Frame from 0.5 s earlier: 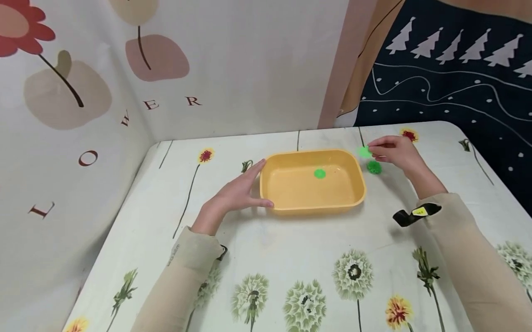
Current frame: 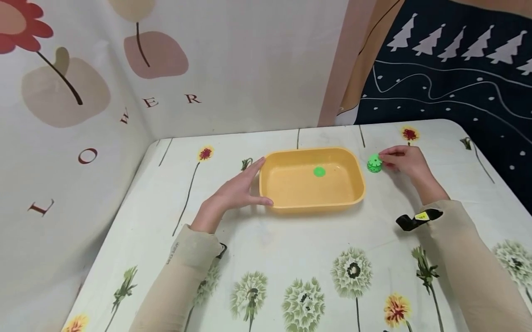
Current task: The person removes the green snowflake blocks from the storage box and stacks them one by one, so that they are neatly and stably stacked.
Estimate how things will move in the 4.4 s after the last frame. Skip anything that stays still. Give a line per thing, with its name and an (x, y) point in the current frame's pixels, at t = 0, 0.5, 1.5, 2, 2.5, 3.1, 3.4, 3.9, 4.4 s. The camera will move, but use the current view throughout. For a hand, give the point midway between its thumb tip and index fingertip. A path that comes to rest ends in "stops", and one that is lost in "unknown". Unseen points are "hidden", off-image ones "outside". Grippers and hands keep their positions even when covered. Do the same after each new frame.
right hand: (374, 154) (376, 158) (364, 166) (368, 161) (368, 165) (367, 167) (375, 151) (364, 133) (320, 146)

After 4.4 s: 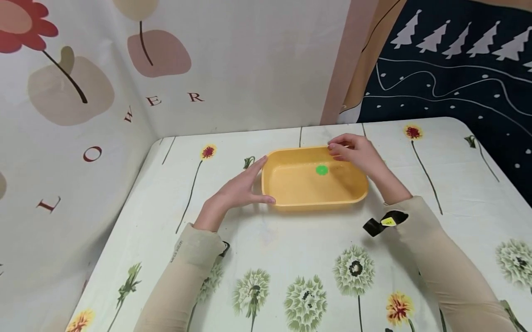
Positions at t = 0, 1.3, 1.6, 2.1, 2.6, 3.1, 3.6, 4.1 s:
green snowflake block: (322, 170) (314, 176) (314, 177) (310, 181) (335, 145) (381, 155) (380, 162) (378, 164)
right hand: (323, 144) (306, 176) (307, 178) (306, 175) (332, 140) (378, 150) (380, 157) (378, 161)

